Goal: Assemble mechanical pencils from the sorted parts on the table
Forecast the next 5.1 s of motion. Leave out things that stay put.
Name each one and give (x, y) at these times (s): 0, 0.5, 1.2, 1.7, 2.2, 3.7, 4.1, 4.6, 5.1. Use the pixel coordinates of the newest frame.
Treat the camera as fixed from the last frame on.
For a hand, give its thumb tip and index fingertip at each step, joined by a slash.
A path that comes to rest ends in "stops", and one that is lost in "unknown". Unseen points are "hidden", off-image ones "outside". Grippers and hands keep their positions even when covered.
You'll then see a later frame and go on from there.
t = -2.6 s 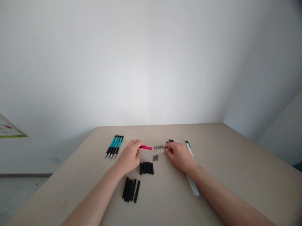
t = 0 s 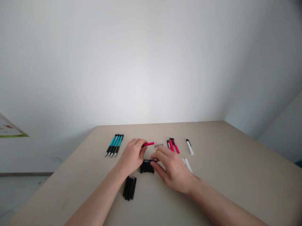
long black tube: (151, 161) (161, 146) (156, 155) (146, 183) (145, 188) (137, 186) stops
right hand: (155, 163)/(153, 163) (164, 148)/(161, 148) (161, 157)/(156, 157) (150, 183)/(146, 185) (151, 182)/(145, 185) (186, 158)/(185, 158) stops

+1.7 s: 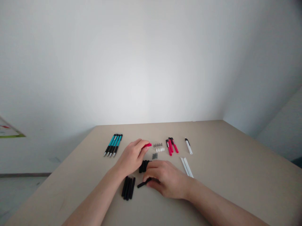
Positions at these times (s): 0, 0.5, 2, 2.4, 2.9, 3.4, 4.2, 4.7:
long black tube: (144, 183) (144, 187) (135, 185) stops
thin white refill tube: hidden hidden (188, 179) (189, 178) (188, 179) (189, 179) (178, 179) (169, 186)
right hand: (149, 182)/(144, 185) (150, 182)/(144, 184) (185, 158)/(183, 157) (184, 157)/(183, 157) (184, 159)/(184, 159) (183, 158)/(183, 159) (178, 161)/(179, 164) (176, 186)/(172, 190)

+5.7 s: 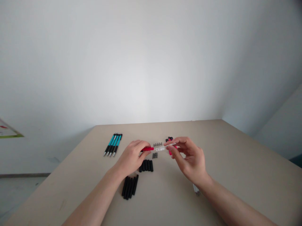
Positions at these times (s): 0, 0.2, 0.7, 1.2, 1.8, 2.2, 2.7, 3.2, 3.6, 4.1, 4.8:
thin white refill tube: (167, 146) (168, 146) (166, 159) hidden hidden hidden (165, 166) stops
small metal spring: hidden hidden (157, 155) (157, 155) (157, 156) (157, 157) (155, 151) (154, 154) (155, 153) (154, 151) (160, 148)
left hand: (150, 151)/(150, 152) (147, 149)/(149, 150) (146, 149)/(150, 150) (146, 150)/(151, 151) (147, 150)/(151, 151) (147, 151)/(151, 151) (148, 150)/(151, 152) (153, 154)/(152, 158) (153, 154)/(153, 157) (153, 154)/(154, 156) (150, 150)/(151, 155)
right hand: (170, 148)/(172, 144) (171, 147)/(171, 143) (168, 160)/(164, 159) (159, 160)/(157, 153) (158, 161)/(159, 159) (160, 161)/(159, 158) (158, 149)/(156, 151) (155, 152)/(155, 155) (157, 154)/(154, 155) (157, 153)/(154, 154) (163, 148)/(159, 145)

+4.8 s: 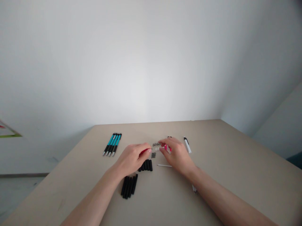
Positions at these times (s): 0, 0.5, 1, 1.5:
small metal spring: (159, 148) (158, 152) (157, 156) hidden
right hand: (163, 148)/(158, 144) (162, 152)/(161, 156) (160, 159)/(158, 159) (159, 157)/(157, 159)

